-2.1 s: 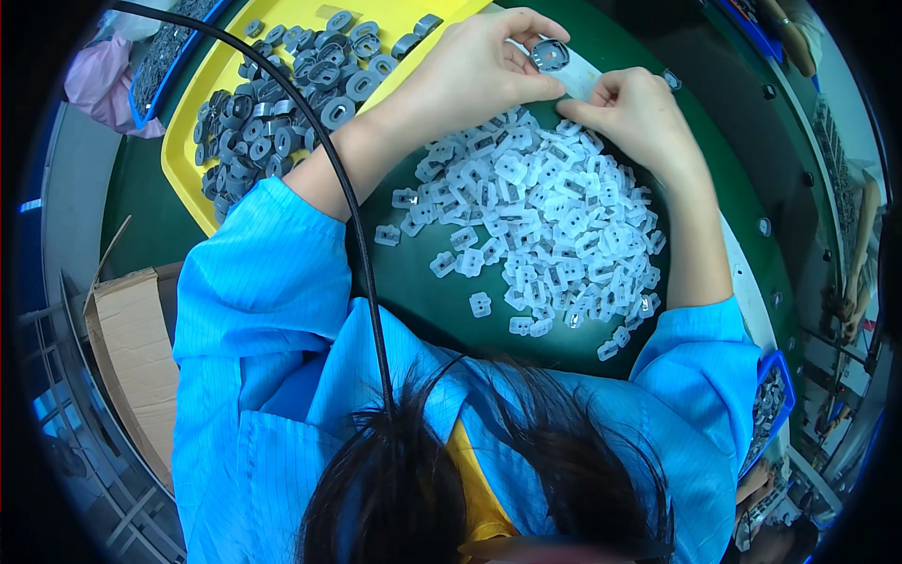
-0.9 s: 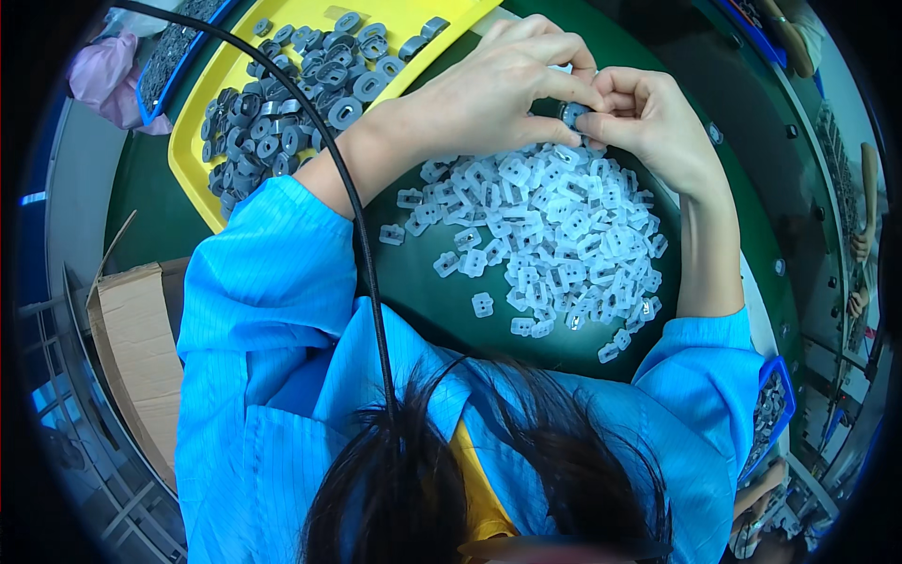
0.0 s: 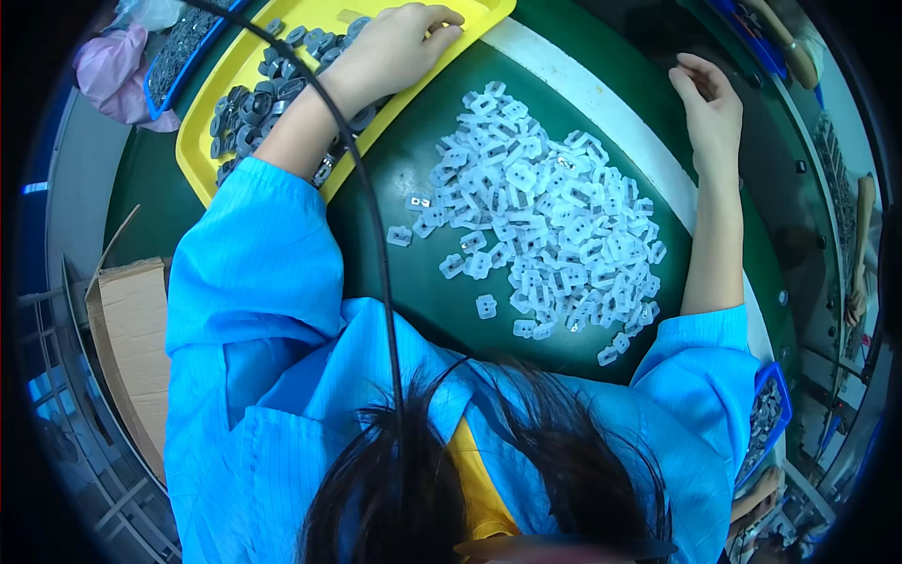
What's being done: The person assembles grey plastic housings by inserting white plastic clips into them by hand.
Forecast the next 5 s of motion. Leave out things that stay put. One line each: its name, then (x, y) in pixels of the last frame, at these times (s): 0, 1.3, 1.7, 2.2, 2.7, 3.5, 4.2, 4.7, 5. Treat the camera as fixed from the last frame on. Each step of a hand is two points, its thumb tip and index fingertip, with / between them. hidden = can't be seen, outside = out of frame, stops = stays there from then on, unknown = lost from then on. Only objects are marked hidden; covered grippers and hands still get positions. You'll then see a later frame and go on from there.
grey plastic housing: hidden (578, 78) (589, 83) (590, 108) (613, 89) (711, 185) (772, 286) stops
grey plastic housing: hidden (549, 86) (567, 94) (570, 115) (585, 87) (553, 57) (577, 89) (586, 101) (585, 120)
left hand: (452, 38)/(449, 25) (574, 102)/(577, 63) (578, 102)/(581, 62) (579, 120)/(595, 84) (598, 108)/(616, 73) (563, 77)/(567, 51) (582, 112)/(576, 71) (588, 118)/(601, 83) (578, 140)/(609, 109)
right hand: (672, 72)/(677, 61) (608, 92)/(603, 78) (592, 89)/(589, 89) (598, 97)/(591, 91) (606, 94)/(611, 88) (618, 105)/(633, 99) (589, 100)/(590, 95) (591, 96)/(588, 89) (596, 123)/(589, 114)

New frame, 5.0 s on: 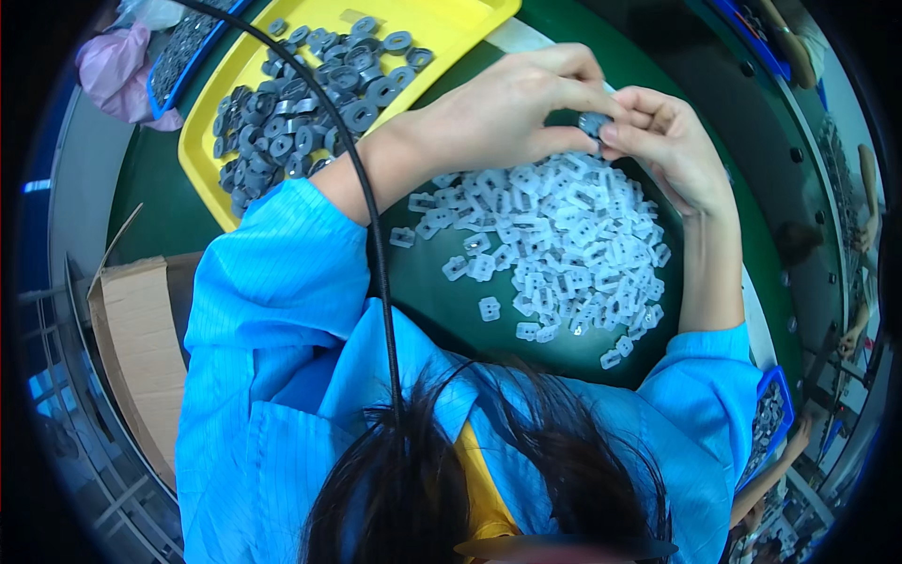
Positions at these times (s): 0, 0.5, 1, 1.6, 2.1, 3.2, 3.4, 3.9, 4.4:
grey plastic housing: (593, 124) (643, 100) (683, 118) (730, 146) stops
grey plastic housing: hidden hidden hidden (579, 26) (592, 72) (594, 113) (642, 84) (760, 266) (760, 266)
grey plastic housing: hidden hidden hidden (528, 34) (560, 94) (582, 81) (586, 78) (542, 61) (562, 98)
left hand: (584, 142)/(615, 110) (573, 95)/(581, 50) (401, 34)/(402, 19) (518, 2)/(550, 14) (572, 57)/(590, 76) (590, 69)/(603, 94) (590, 59)/(593, 66) (560, 80)/(557, 53) (570, 118)/(579, 88)
right hand: (602, 124)/(595, 115) (651, 101)/(647, 89) (663, 85)/(665, 73) (594, 132)/(608, 126) (611, 87)/(618, 85) (600, 118)/(612, 101) (643, 87)/(654, 65) (580, 126)/(586, 114) (617, 99)/(618, 95)

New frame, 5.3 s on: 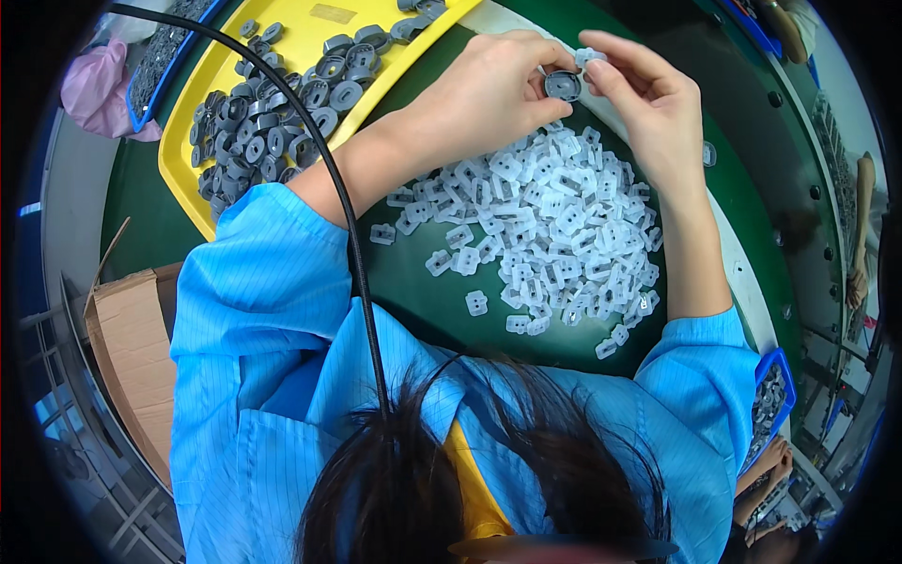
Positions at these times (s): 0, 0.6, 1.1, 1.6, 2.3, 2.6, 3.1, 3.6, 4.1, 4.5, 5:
grey plastic housing: (562, 86) (547, 71) (556, 68) (574, 94) (600, 106) (665, 78) (753, 196) stops
grey plastic housing: hidden hidden hidden hidden hidden hidden hidden (536, 41) (544, 56) (554, 55) (559, 61)
white plastic clip: (589, 59) (584, 64) (573, 70) hidden hidden hidden hidden hidden hidden hidden hidden
white plastic clip: hidden hidden hidden hidden hidden hidden hidden (552, 98) (582, 60) (568, 52) (565, 57)
left hand: (560, 104)/(568, 63) (560, 80)/(566, 43) (569, 86)/(571, 53) (580, 103)/(597, 62) (596, 120)/(614, 74) outside outside (546, 73)/(549, 30) (554, 85)/(556, 45) (558, 95)/(569, 43) (557, 89)/(571, 37)
right hand: (595, 66)/(591, 51) (587, 69)/(593, 60) (579, 75)/(583, 62) (587, 86)/(584, 80) (615, 99)/(590, 75) (669, 72)/(675, 60) (560, 88)/(554, 80) (559, 105)/(559, 97) (588, 70)/(584, 56) (579, 63)/(584, 58) (576, 62)/(579, 52)

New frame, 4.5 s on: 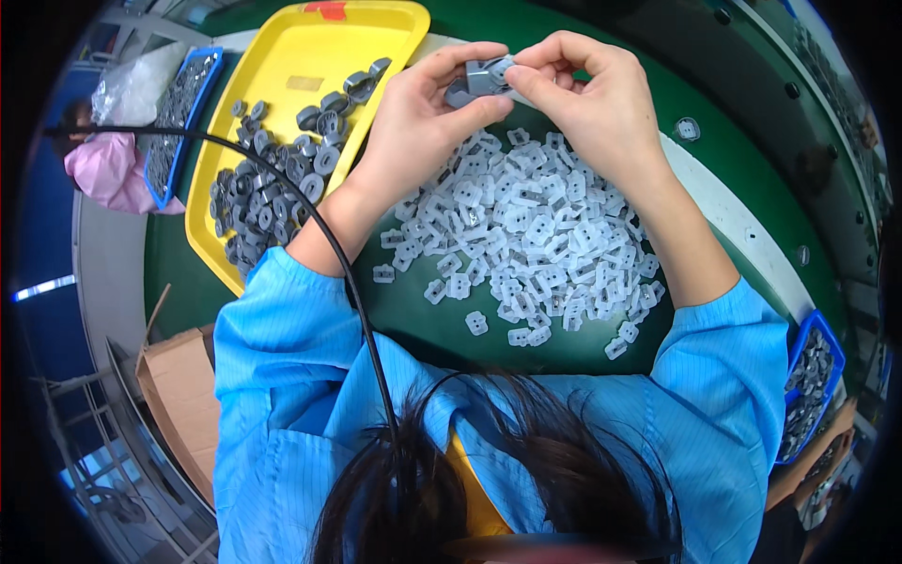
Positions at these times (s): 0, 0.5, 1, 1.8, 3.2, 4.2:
grey plastic housing: (486, 76) (496, 77) (502, 100) hidden (758, 204) (758, 204)
grey plastic housing: (459, 93) (467, 91) (464, 100) (447, 68) (492, 96) (496, 82)
white plastic clip: (502, 68) (501, 73) (518, 98) hidden hidden hidden
left hand: (506, 111)/(505, 57) (504, 106)/(500, 52) (505, 124)/(516, 81) (481, 80)/(487, 56) (514, 119)/(513, 78) (511, 106)/(499, 65)
right hand: (513, 75)/(521, 68) (509, 76)/(514, 63) (521, 104)/(523, 97) (570, 84)/(573, 65) (523, 93)/(518, 90) (522, 80)/(519, 72)

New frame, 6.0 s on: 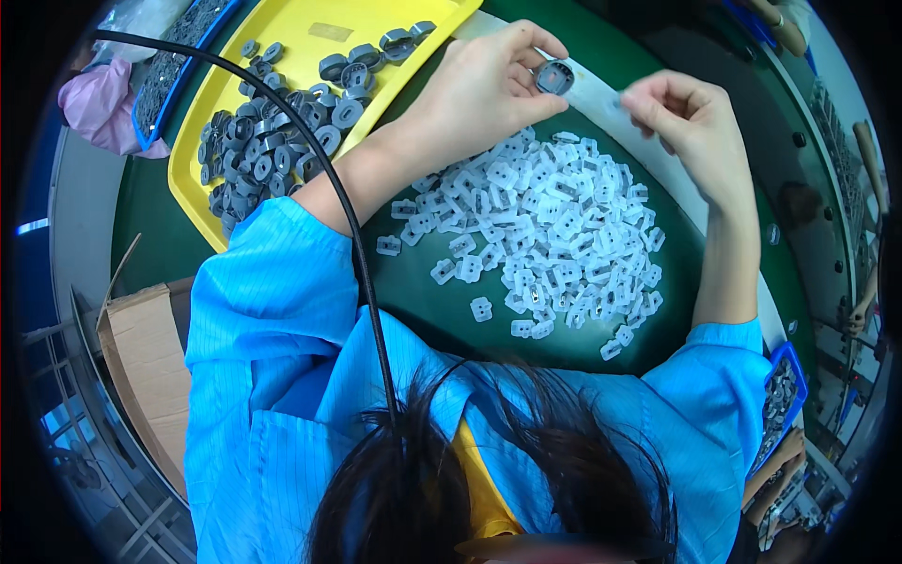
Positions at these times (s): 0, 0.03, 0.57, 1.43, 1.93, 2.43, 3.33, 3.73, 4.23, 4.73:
grey plastic housing: (554, 78) (553, 74) (560, 91) (571, 87) (569, 108) (656, 76) (700, 110) (731, 141) stops
grey plastic housing: hidden hidden hidden hidden hidden hidden (533, 53) (559, 70) (560, 84) (608, 81)
grey plastic housing: hidden hidden hidden hidden hidden hidden (503, 58) (517, 78) (519, 76) (537, 72)
white plastic clip: (619, 102) (606, 89) (563, 85) (569, 85) (566, 104) hidden hidden hidden hidden hidden
white plastic clip: hidden hidden hidden hidden hidden hidden (569, 53) (558, 69) (560, 83) hidden
left hand: (551, 102)/(555, 55) (551, 103)/(555, 55) (545, 121)/(566, 79) (562, 110)/(558, 70) (561, 129)/(578, 90) (452, 21)/outside (526, 70)/(536, 29) (543, 86)/(560, 52) (543, 96)/(568, 60) (538, 69)/(548, 50)
right hand: (617, 120)/(628, 126) (609, 101)/(615, 105) (580, 89)/(590, 84) (575, 77)/(573, 70) (576, 110)/(574, 100) (657, 74)/(653, 62) (579, 67)/(574, 68) (568, 70)/(573, 64) (569, 86)/(564, 74) (594, 78)/(599, 54)

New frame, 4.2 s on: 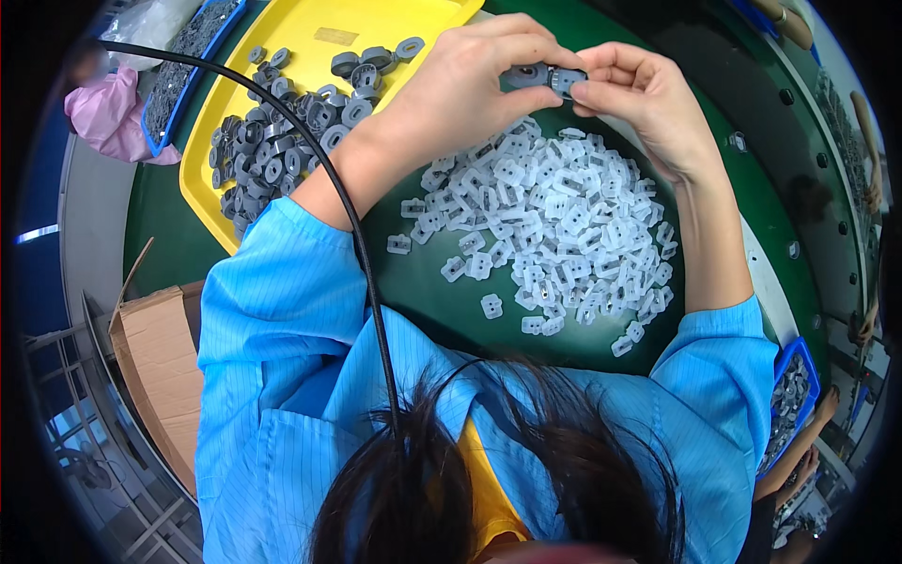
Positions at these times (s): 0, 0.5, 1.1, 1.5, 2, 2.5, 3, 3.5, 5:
grey plastic housing: (567, 82) (613, 78) (686, 81) stops
grey plastic housing: (526, 75) (544, 71) (528, 71) (551, 84) (546, 74) (545, 69) (549, 82) (570, 86) (691, 69)
white plastic clip: hidden hidden hidden (586, 73) (577, 73) (576, 72) (561, 86) (583, 87) hidden
left hand: (551, 95)/(573, 58) (545, 68)/(554, 49) (536, 94)/(535, 62) (560, 108)/(557, 76) (556, 98)/(554, 63) (544, 96)/(550, 60) (562, 113)/(559, 67) (565, 120)/(573, 71) (397, 58)/(410, 29)
right hand: (576, 84)/(571, 72) (600, 75)/(604, 52) (588, 131)/(587, 113) (592, 80)/(579, 73) (581, 78)/(572, 58) (583, 78)/(579, 64) (579, 90)/(578, 74) (588, 96)/(592, 78) (672, 66)/(677, 53)

